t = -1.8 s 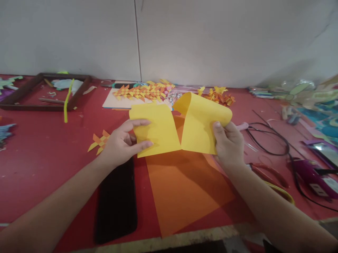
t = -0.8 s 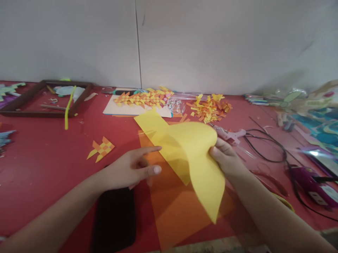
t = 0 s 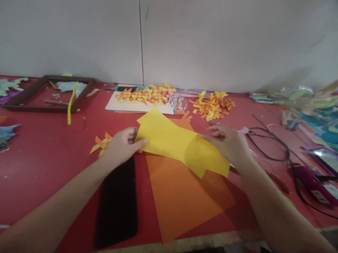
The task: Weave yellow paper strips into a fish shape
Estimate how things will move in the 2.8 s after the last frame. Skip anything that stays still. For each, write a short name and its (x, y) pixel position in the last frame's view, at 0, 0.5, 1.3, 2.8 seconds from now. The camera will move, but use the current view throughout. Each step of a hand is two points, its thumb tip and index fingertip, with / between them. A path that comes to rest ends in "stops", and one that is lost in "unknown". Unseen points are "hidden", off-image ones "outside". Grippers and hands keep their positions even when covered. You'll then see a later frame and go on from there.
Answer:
long creased yellow paper sheet: (182, 146) (180, 147) (183, 157) (176, 161)
left hand: (150, 141)/(146, 135) (156, 150)/(153, 139) (147, 160)/(148, 165) (170, 186)/(163, 171)
right hand: (202, 135)/(206, 131) (180, 166)/(181, 138) (200, 158)/(198, 164) (183, 168)/(176, 165)

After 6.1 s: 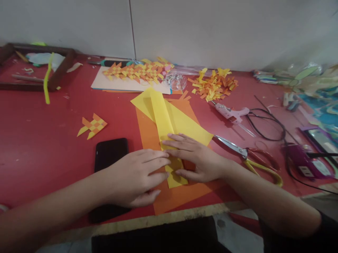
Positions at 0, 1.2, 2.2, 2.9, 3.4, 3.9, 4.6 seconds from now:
left hand: (159, 188)/(168, 176) (159, 187)/(169, 179) (167, 173)/(164, 174) (171, 174)/(174, 158) stops
right hand: (178, 172)/(164, 153) (166, 134)/(158, 120) (166, 134)/(159, 119) (167, 136)/(164, 122) (186, 161)/(177, 153) (202, 188)/(188, 189) (162, 116)/(156, 112)

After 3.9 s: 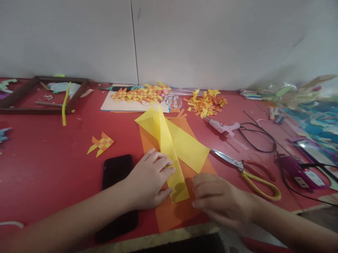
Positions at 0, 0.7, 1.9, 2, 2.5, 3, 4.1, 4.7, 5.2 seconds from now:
left hand: (172, 188)/(175, 171) (171, 189)/(174, 173) (171, 187)/(172, 159) (171, 179)/(171, 160) (168, 165)/(163, 150) (171, 166)/(167, 141) stops
right hand: (203, 201)/(190, 202) (163, 133)/(157, 128) (162, 134)/(154, 129) (162, 134)/(154, 128) (161, 134)/(157, 129) (178, 160)/(171, 158) (169, 121)/(163, 120) (169, 122)/(164, 121) (186, 150)/(175, 151)

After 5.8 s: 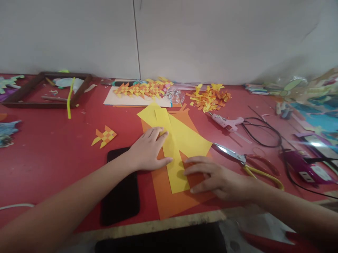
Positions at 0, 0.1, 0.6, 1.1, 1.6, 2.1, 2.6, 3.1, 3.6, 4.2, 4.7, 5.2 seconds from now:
long creased yellow paper sheet: (171, 145) (171, 145) (171, 147) (187, 168) (184, 187) (186, 189) (186, 189) (187, 188) (170, 157) (169, 151) (131, 115) (176, 180)
left hand: (172, 158)/(168, 133) (173, 157)/(168, 134) (160, 141)/(159, 130) (160, 124)/(153, 121) (171, 144)/(165, 144) (171, 143)/(167, 145) (169, 140)/(167, 143) (165, 134)/(162, 137) (144, 110)/(142, 111) (171, 137)/(170, 134) (129, 101)/(123, 100) (164, 136)/(168, 135)
right hand: (206, 180)/(192, 191) (197, 165)/(186, 171) (160, 121)/(168, 120) (161, 134)/(168, 134) (169, 138)/(171, 140) (171, 141)/(172, 141) (171, 138)/(173, 140) (171, 139)/(172, 141) (171, 143)/(173, 144) (173, 142)/(177, 144) (175, 146)/(179, 147) (185, 121)/(181, 128)

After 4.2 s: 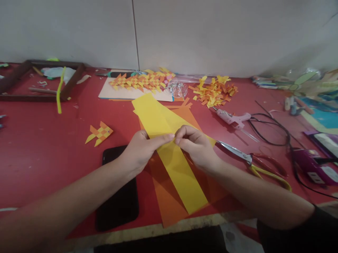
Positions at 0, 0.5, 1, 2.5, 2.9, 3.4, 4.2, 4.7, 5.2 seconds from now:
long creased yellow paper sheet: (171, 151) (128, 110) (179, 183) (198, 196) (197, 195) (187, 173) (171, 148) (131, 113) (158, 152)
left hand: (174, 136)/(172, 132) (126, 93)/(119, 92) (166, 134)/(170, 133) (173, 142)/(170, 147) (172, 141)/(170, 145) (157, 119)/(156, 122) (171, 127)/(169, 126) (126, 97)/(121, 95) (168, 123)/(164, 125)
right hand: (175, 141)/(179, 143) (178, 145)/(182, 146) (189, 117)/(184, 125) (174, 139)/(176, 141) (174, 139)/(177, 141) (176, 138)/(178, 140) (174, 136)/(177, 138) (178, 139)/(179, 140) (186, 118)/(184, 123)

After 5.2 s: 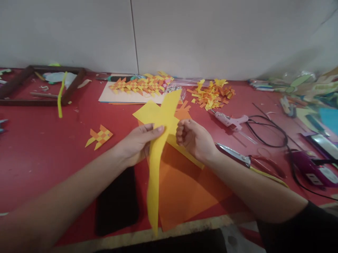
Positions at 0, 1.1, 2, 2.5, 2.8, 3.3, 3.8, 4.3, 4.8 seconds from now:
long creased yellow paper sheet: (156, 155) (179, 173) (197, 192) stops
left hand: (166, 126)/(162, 128) (171, 139)/(164, 129) (173, 140)/(167, 145) (170, 139)/(168, 144) (170, 139)/(168, 144) (170, 138)/(167, 143) (168, 133)/(165, 141) (166, 132)/(164, 138) (165, 130)/(163, 137)
right hand: (183, 121)/(182, 126) (185, 123)/(172, 121) (170, 140)/(174, 138) (170, 139)/(172, 139) (171, 138)/(172, 139) (170, 139)/(173, 139) (174, 134)/(176, 136) (172, 135)/(176, 137) (173, 136)/(175, 135)

